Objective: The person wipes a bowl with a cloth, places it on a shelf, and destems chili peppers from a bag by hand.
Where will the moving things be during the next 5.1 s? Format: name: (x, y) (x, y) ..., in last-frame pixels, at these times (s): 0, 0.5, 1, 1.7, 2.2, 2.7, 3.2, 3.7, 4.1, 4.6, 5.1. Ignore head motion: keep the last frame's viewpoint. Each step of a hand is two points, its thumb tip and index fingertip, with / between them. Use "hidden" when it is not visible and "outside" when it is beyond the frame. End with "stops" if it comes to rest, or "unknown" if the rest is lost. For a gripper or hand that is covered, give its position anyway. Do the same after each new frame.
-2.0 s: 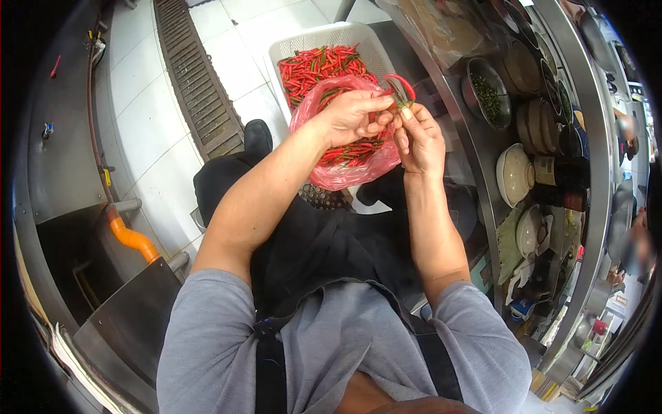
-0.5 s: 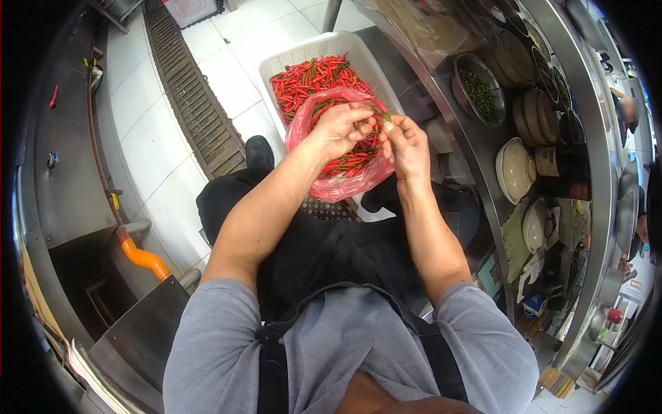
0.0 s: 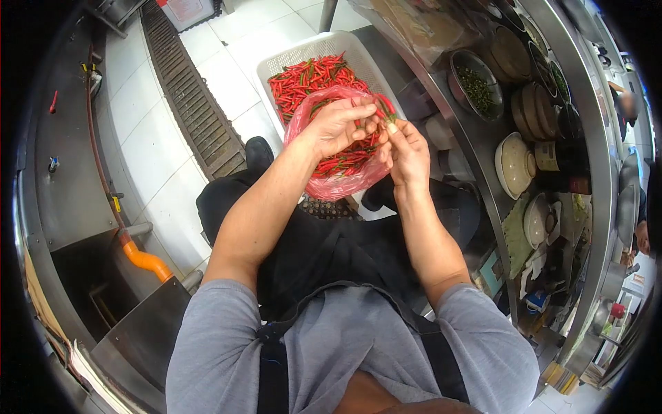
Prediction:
bunch of red and green chili peppers: (384, 107) (375, 111) (361, 116) (378, 114) (361, 132) (377, 132) (343, 102) hidden hidden hidden hidden
left hand: (372, 106)/(376, 110) (373, 109)/(369, 115) (366, 116)/(372, 120) (375, 109)/(376, 112) (368, 120)/(371, 122) (382, 129)/(385, 127) (348, 85)/(351, 91) (338, 88)/(336, 92) (335, 87)/(332, 91) (365, 106)/(363, 113) (374, 125)/(366, 130)
right hand: (387, 125)/(380, 125) (380, 124)/(376, 123) (371, 130)/(365, 130) (383, 128)/(376, 129) (375, 144)/(367, 148) (384, 144)/(377, 147) (442, 108)/(437, 104) (423, 90)/(424, 81) (344, 130)/(338, 126) (368, 122)/(368, 119) (377, 147)/(370, 139)

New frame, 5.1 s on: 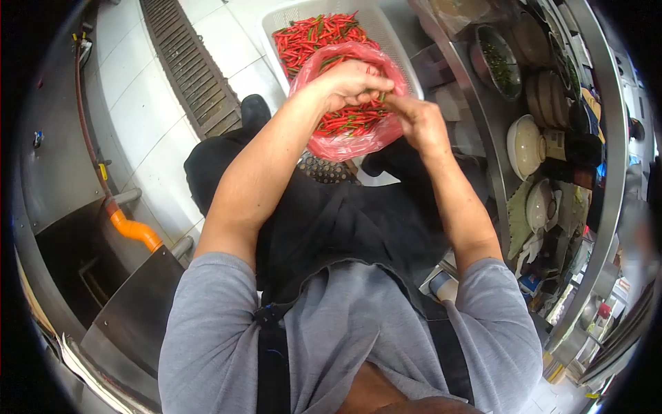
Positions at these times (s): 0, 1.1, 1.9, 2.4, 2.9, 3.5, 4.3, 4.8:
small bunch of red chili peppers: hidden hidden (372, 95) (397, 73) (387, 76) (378, 79) (380, 85) (390, 78)
left hand: (394, 84)/(384, 88) (370, 55)/(367, 61) (362, 53)/(358, 58) (387, 73)/(385, 76) (384, 74)/(384, 75) (382, 69)/(383, 73) (384, 70)/(386, 75) (387, 74)/(387, 74)
right hand: (395, 107)/(389, 98) (354, 131)/(356, 118) (387, 95)/(385, 97) (403, 86)/(399, 87) (391, 88)/(386, 85) (383, 95)/(377, 94) (381, 98)/(373, 101) (396, 93)/(387, 98)

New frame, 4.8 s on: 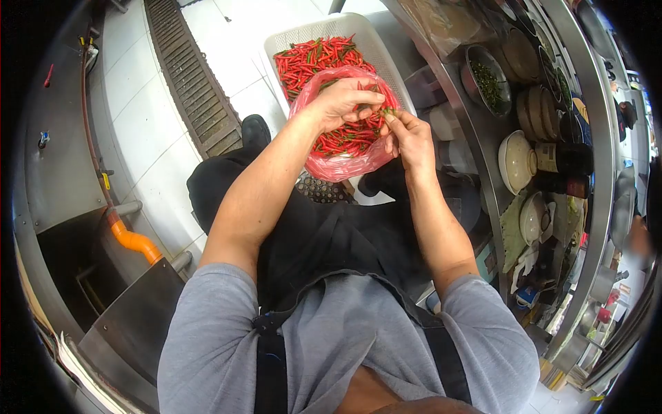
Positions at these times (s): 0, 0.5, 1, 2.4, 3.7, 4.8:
small bunch of red chili peppers: (384, 101) (368, 108) (375, 111) hidden hidden hidden
left hand: (381, 97)/(381, 98) (376, 99)/(376, 101) (382, 105)/(385, 104) (332, 62)/(330, 43) (326, 73)/(325, 55) (399, 90)/(400, 90)
right hand: (389, 116)/(381, 120) (379, 118)/(373, 127) (386, 123)/(379, 127) (503, 77)/(508, 69) (334, 122)/(342, 121) (393, 110)/(393, 114)

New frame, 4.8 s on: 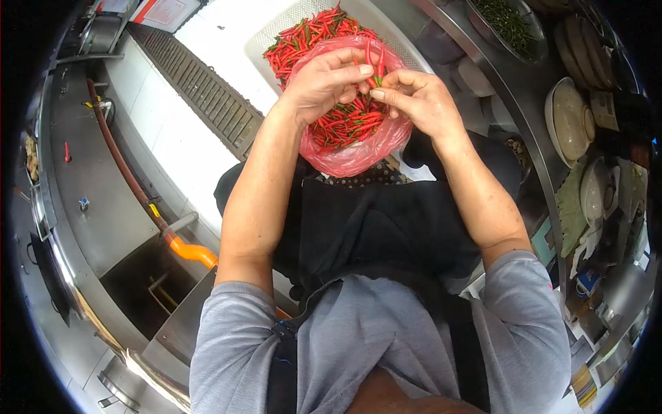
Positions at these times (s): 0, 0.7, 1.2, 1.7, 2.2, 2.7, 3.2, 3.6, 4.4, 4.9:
handful of red chili peppers: (374, 62) (370, 64) (375, 62) (371, 65) (373, 64) (355, 88) (371, 69) (365, 70) (320, 62) (305, 44)
left hand: (370, 67)/(378, 63) (371, 75)/(374, 79) (366, 66)/(372, 62) (358, 63)/(365, 66) (362, 62)/(365, 65) (365, 68)/(372, 78) (369, 71)/(378, 65) (369, 67)/(372, 72) (329, 52)/(326, 59) (320, 48)/(321, 53)
right hand: (373, 94)/(378, 95) (375, 88)/(377, 95) (379, 84)/(376, 88) (378, 85)/(375, 81) (382, 84)/(378, 82) (375, 97)/(369, 88) (386, 84)/(380, 93) (382, 91)/(377, 88) (531, 9)/(536, 2) (362, 86)/(365, 78)

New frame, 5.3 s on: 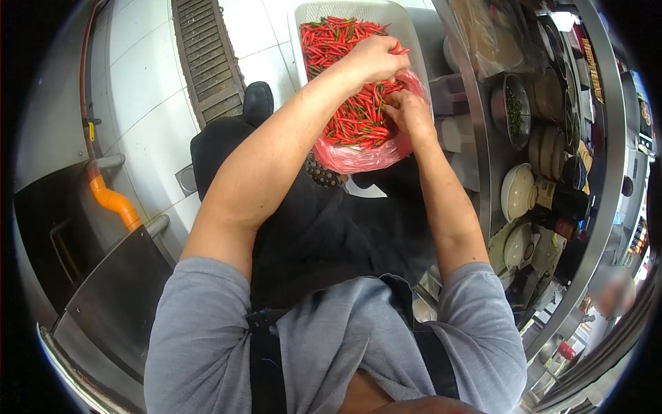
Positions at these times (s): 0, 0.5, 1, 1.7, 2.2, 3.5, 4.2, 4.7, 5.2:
handful of red chili peppers: (397, 51) (395, 62) (410, 89) (413, 95) (410, 90) (411, 98) (412, 107) (420, 109) (374, 32)
few red chili peppers: hidden (407, 107) (417, 117) (421, 122) (417, 114) (426, 114) (430, 120) (433, 116) hidden
left hand: (408, 62)/(403, 65) (405, 77)/(398, 78) (423, 104)/(418, 102) (420, 113)/(415, 110) (419, 109)/(413, 105) (420, 100)/(417, 100) (420, 118)/(412, 116) (432, 115)/(423, 117) (381, 35)/(377, 17)
right hand: (386, 107)/(390, 100) (417, 115)/(411, 118) (426, 110)/(416, 110) (426, 118)/(421, 118) (414, 122)/(411, 120) (435, 108)/(427, 106) (438, 107)/(431, 112) (450, 112)/(443, 117) (439, 114)/(434, 117)

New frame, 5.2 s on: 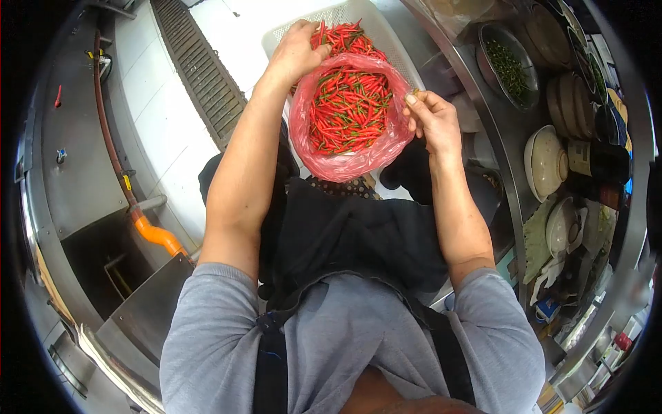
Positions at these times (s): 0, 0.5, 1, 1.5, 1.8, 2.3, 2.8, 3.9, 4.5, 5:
few red chili peppers: hidden hidden hidden (373, 106) (380, 101) (381, 87) (381, 87) (381, 91) (328, 52) (321, 36)
left hand: (326, 38)/(317, 22) (324, 38)/(319, 32) (314, 41)/(313, 37) (329, 53)/(327, 47) (373, 97)/(374, 90) (377, 91)/(382, 89) (375, 75)/(375, 79) (380, 80)/(380, 85) (336, 44)/(332, 49) (321, 43)/(314, 24)
right hand: (409, 96)/(407, 101) (550, 72)/(555, 66) (355, 112)/(366, 107) (380, 97)/(381, 97) (394, 97)/(392, 93) (393, 100)/(390, 100) (392, 97)/(388, 99) (388, 105)/(386, 101) (383, 120)/(382, 113) (534, 65)/(540, 56)

